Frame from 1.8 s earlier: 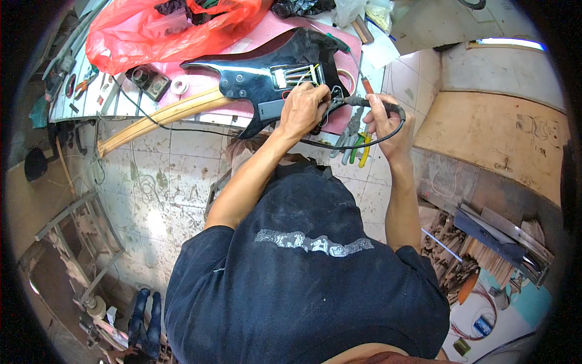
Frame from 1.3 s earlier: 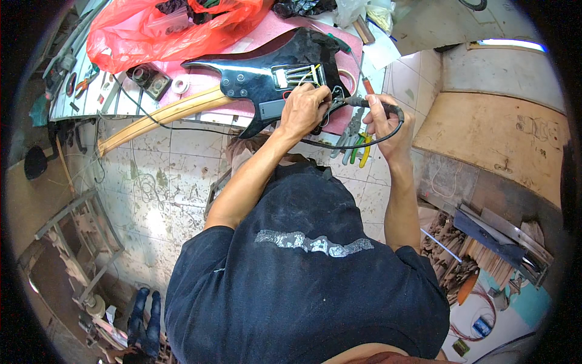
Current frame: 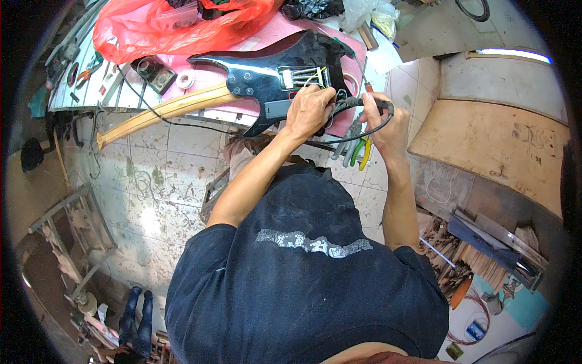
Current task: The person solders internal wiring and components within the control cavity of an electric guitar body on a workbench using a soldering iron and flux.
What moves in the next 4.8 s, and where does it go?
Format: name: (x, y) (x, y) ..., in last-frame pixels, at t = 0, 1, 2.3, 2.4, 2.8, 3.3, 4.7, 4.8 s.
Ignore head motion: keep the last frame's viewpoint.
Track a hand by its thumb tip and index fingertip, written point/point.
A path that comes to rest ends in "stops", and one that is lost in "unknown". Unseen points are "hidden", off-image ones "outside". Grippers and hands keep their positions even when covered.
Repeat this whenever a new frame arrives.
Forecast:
black corded soldering iron: (356, 102) (350, 82) (345, 72) (344, 72) (343, 71) (346, 72) (357, 79) (359, 80)
right hand: (365, 95)/(363, 95) (343, 67)/(356, 82) (335, 67)/(353, 77) (333, 68)/(352, 75) (337, 68)/(343, 71) (336, 66)/(354, 78) (347, 68)/(358, 78) (350, 68)/(359, 77)

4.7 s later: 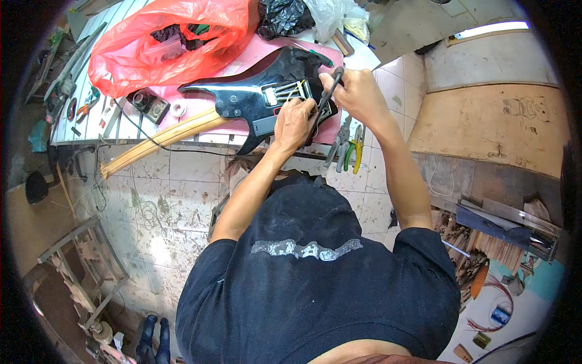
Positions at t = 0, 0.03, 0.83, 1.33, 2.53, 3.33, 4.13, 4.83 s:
black corded soldering iron: (333, 86) (335, 86) (394, 119) (393, 125) (395, 130) (395, 138) stops
left hand: (316, 116)/(311, 111) (316, 116)/(312, 111) (314, 115)/(310, 112) (313, 116)/(309, 112) (311, 115)/(307, 108) (307, 114)/(304, 111) (288, 105)/(285, 100) (278, 110)/(275, 110)
right hand: (321, 77)/(334, 85) (324, 76)/(335, 84) (416, 124)/(405, 119) (415, 132)/(403, 127) (416, 137)/(405, 132) (416, 145)/(405, 139) stops

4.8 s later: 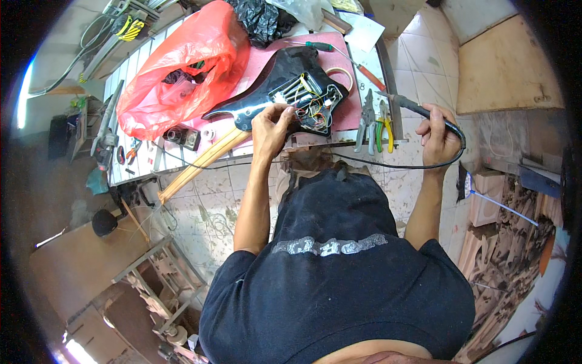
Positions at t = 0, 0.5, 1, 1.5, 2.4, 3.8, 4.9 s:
black corded soldering iron: (411, 106) (421, 102) (426, 103) (431, 106) (394, 91) (168, 144) (181, 137)
left hand: (292, 110)/(291, 111) (276, 104)/(276, 107) (285, 93)/(282, 92) (296, 93)/(291, 94) (285, 113)/(280, 108) (216, 194)/(218, 195) (225, 189)/(227, 192)
right hand: (436, 109)/(424, 106) (442, 109)/(431, 102) (448, 113)/(437, 106) (451, 117)/(439, 109) (442, 111)/(425, 97) (181, 137)/(180, 127) (195, 135)/(196, 127)

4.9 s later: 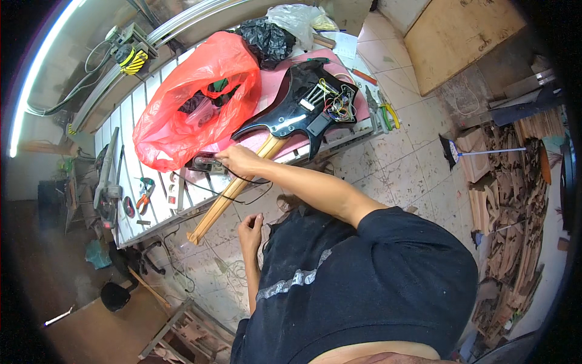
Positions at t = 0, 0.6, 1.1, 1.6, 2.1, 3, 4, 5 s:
black corded soldering iron: (211, 161) (198, 165) stops
left hand: (260, 214)/(261, 217) (301, 153)/(294, 159) (327, 119)/(322, 111) (330, 121)/(324, 114) (326, 122)/(327, 114) (328, 121)/(326, 115) stops
right hand: (221, 161)/(218, 156) (351, 104)/(347, 104) (341, 111)/(334, 106) (340, 110)/(338, 107) (334, 107)/(331, 104) (335, 110)/(332, 103) (335, 112)/(332, 107) (336, 107)/(333, 100)

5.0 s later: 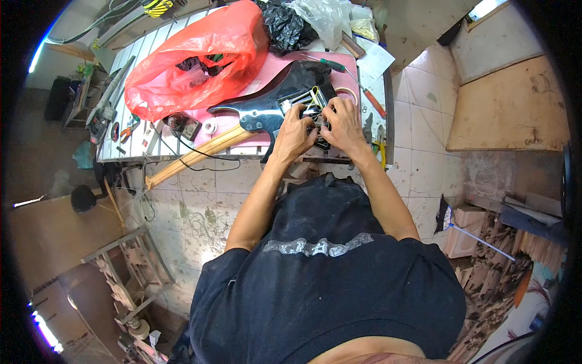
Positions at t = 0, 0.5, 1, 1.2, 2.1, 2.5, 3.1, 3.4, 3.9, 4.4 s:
left hand: (314, 131)/(314, 123) (311, 132)/(315, 123) (310, 133)/(317, 126) (311, 133)/(314, 127) (311, 132)/(317, 122) (308, 134)/(315, 125) (308, 134)/(317, 125) (289, 146)/(288, 132) (263, 164)/(261, 156) (270, 161)/(265, 155)
right hand: (326, 125)/(327, 116) (328, 126)/(328, 120) (326, 125)/(325, 120) (329, 123)/(326, 121) (351, 121)/(347, 119) (344, 124)/(340, 121) (349, 119)/(346, 117) (338, 123)/(339, 120) (323, 124)/(326, 119) (319, 125)/(324, 120)

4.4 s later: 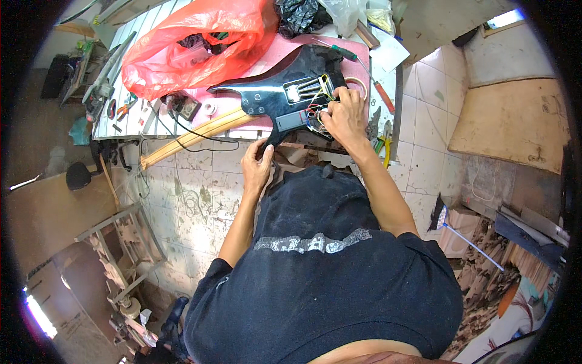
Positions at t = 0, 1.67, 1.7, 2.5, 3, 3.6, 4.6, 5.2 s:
black electric guitar: (276, 96) (276, 95) (276, 95) (283, 96) (274, 86) (310, 49) (283, 56) (287, 55)
left hand: (270, 146)/(266, 140) (272, 145)/(267, 138) (273, 144)/(268, 138) (278, 128)/(277, 144) (270, 95)/(268, 113) (310, 62)/(323, 19) (295, 42)/(312, 9) (290, 39)/(310, 9)
right hand: (325, 113)/(330, 109) (329, 110)/(328, 108) (330, 109)/(329, 107) (353, 90)/(360, 85) (367, 40)/(367, 55) (346, 2)/(357, 27) (316, 46)/(322, 45) (388, 106)/(389, 105)

